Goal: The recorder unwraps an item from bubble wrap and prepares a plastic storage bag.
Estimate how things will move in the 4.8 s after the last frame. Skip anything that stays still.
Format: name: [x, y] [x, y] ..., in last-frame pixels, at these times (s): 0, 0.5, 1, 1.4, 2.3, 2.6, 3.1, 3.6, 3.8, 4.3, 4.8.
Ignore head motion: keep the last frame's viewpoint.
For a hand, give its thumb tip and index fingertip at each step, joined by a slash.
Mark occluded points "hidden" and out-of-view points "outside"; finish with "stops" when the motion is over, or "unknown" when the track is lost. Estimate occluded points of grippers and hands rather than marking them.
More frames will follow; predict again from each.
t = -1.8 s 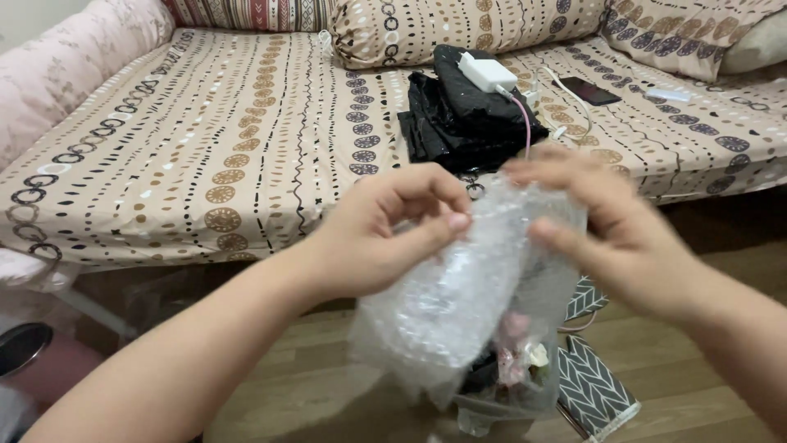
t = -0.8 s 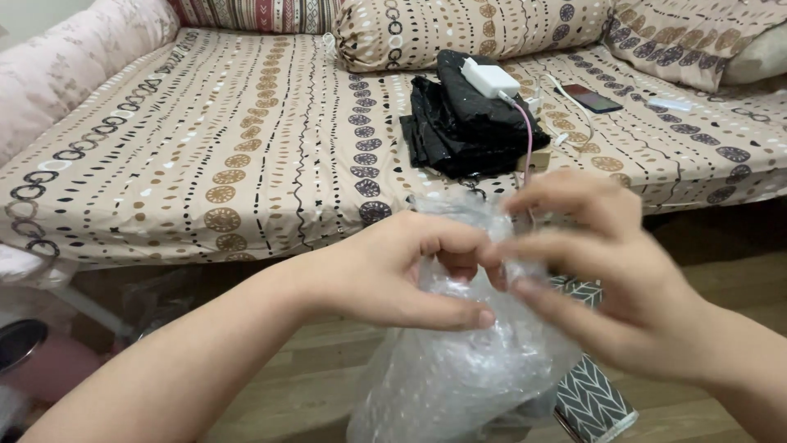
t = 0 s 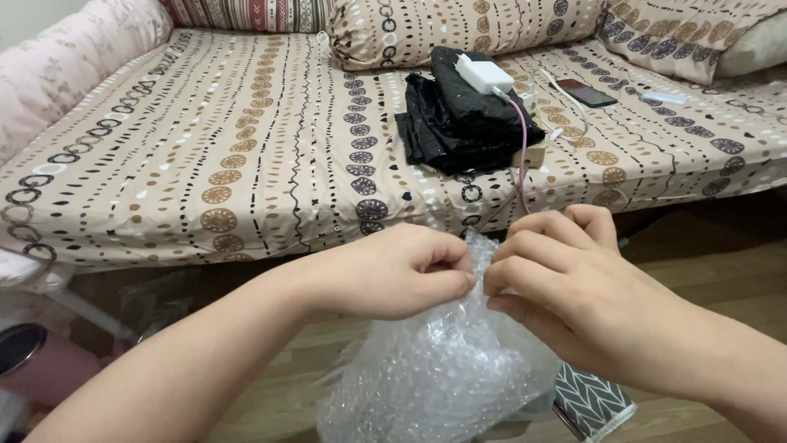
clear bubble wrap sheet: [443, 363] [447, 353] [448, 345] [484, 332] [508, 344] [510, 349] [457, 362] [450, 367] [446, 367] [436, 367] [420, 364]
left hand: [467, 286]/[458, 295] [468, 275]/[459, 283] [423, 230]/[428, 247] [422, 270]/[391, 267] [507, 264]/[503, 245] [527, 289]/[514, 256] [498, 250]/[504, 260] [497, 241]/[493, 265] [496, 242]/[495, 266] [498, 248]/[492, 274] [483, 233]/[482, 258]
right hand: [502, 317]/[493, 295] [523, 309]/[497, 299] [548, 306]/[550, 301] [557, 229]/[538, 227] [579, 217]/[564, 212] [556, 226]/[548, 208] [545, 238]/[529, 209] [533, 259]/[510, 221] [536, 262]/[529, 247] [546, 278]/[538, 268] [555, 302]/[552, 303]

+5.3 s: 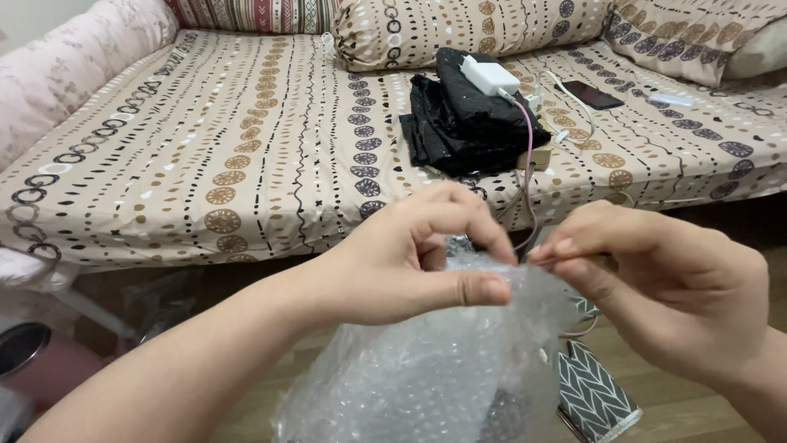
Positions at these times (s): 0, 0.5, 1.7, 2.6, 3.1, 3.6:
clear bubble wrap sheet: [430, 363] [423, 362] [412, 369] [355, 351] [353, 333] [394, 306]
small piece of clear tape: hidden hidden [522, 293] [554, 205] hidden hidden
left hand: [500, 287]/[502, 270] [499, 284]/[495, 262] [492, 251]/[486, 260] [395, 218]/[397, 223] [391, 194]/[388, 200] [389, 165]/[391, 174]
right hand: [573, 271]/[564, 244] [557, 277]/[555, 229] [545, 320]/[535, 295] [574, 207]/[570, 191] [462, 350]/[466, 347] [478, 288]/[485, 269]

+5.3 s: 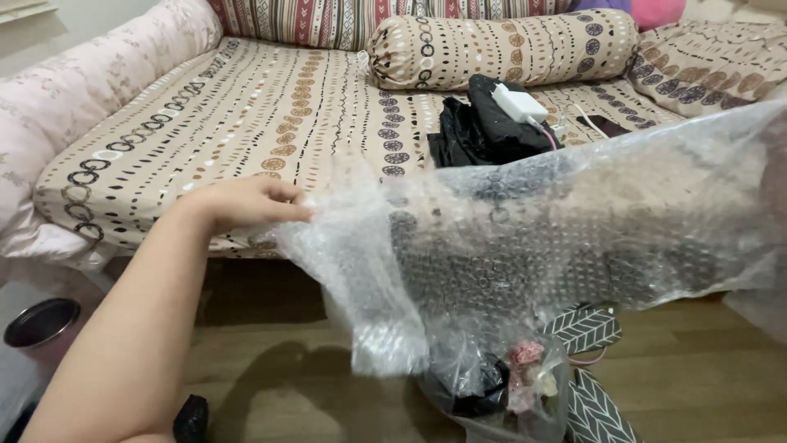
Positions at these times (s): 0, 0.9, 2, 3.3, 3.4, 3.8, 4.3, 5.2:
clear bubble wrap sheet: [516, 234] [527, 217] [298, 216] [490, 194] [490, 203] [461, 200] [454, 215] [466, 188]
left hand: [312, 219]/[306, 226] [298, 168]/[283, 150] [247, 115]/[298, 128] [460, 130]/[429, 110] [443, 97]/[436, 125] [417, 102]/[426, 46] [445, 115]/[380, 3] [393, 111]/[377, 117]
right hand: [786, 161]/[760, 183] outside/[765, 263] [329, 268]/[321, 194] [525, 126]/[525, 138] [526, 125]/[526, 136] [599, 109]/[525, 83] [534, 121]/[518, 126] [574, 103]/[548, 118]

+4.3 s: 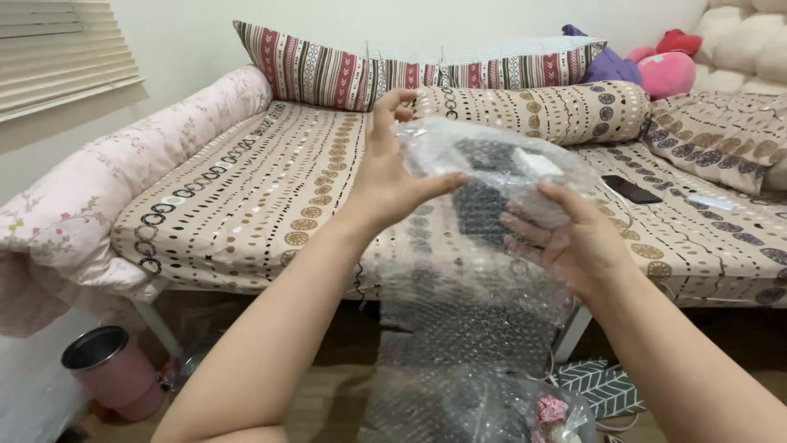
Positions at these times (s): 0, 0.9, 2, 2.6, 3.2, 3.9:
clear bubble wrap sheet: [473, 271] [484, 246] [439, 261] [404, 266] [402, 221] [499, 279]
left hand: [465, 180]/[411, 90] [419, 174]/[404, 179] [400, 128]/[412, 92] [330, 119]/[348, 102] [364, 70]/[428, 72] [414, 199]/[413, 268]
right hand: [547, 188]/[533, 191] [585, 173]/[561, 186] [614, 164]/[499, 198] [485, 260]/[475, 264] [472, 264]/[466, 263] [584, 173]/[569, 132]

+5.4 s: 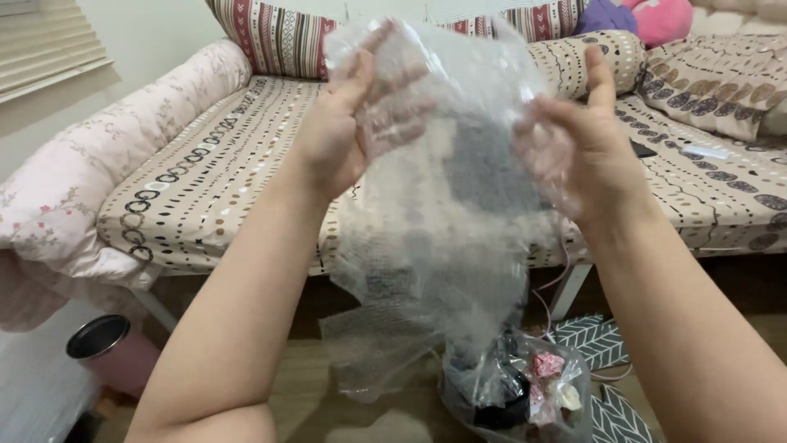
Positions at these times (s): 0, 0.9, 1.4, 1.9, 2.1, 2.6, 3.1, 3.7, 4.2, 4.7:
clear bubble wrap sheet: [437, 203] [339, 225] [358, 214] [401, 214] [406, 215] [418, 206] [397, 223] [377, 243] [397, 232] [367, 242]
right hand: [533, 116]/[594, 46] [473, 51]/[426, 64] [510, 65]/[459, 88] [500, 121]/[486, 97] [502, 118]/[496, 102] [529, 104]/[534, 93] [518, 112]/[505, 109] [481, 150]/[485, 145] [489, 150]/[496, 135] [459, 174]/[474, 174]

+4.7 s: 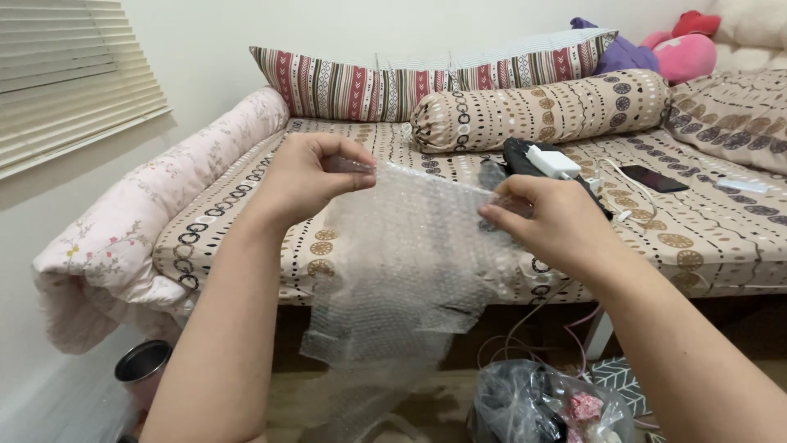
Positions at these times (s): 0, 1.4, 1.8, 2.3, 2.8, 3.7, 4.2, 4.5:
clear bubble wrap sheet: [393, 277] [490, 256] [513, 271] [526, 273] [496, 270] [502, 147] [458, 227] [458, 244]
left hand: [372, 182]/[369, 169] [422, 197]/[430, 191] [444, 247]/[445, 223] [450, 264]/[445, 249] [432, 210]/[428, 188] [444, 232]/[445, 221] [443, 230]/[444, 215] [430, 294]/[434, 271]
right hand: [481, 213]/[497, 212] [555, 156]/[564, 150] [560, 175]/[563, 181] [560, 174]/[562, 178] [557, 176]/[567, 174] [698, 82]/[678, 74] [600, 275]/[575, 269] [553, 214]/[549, 181]

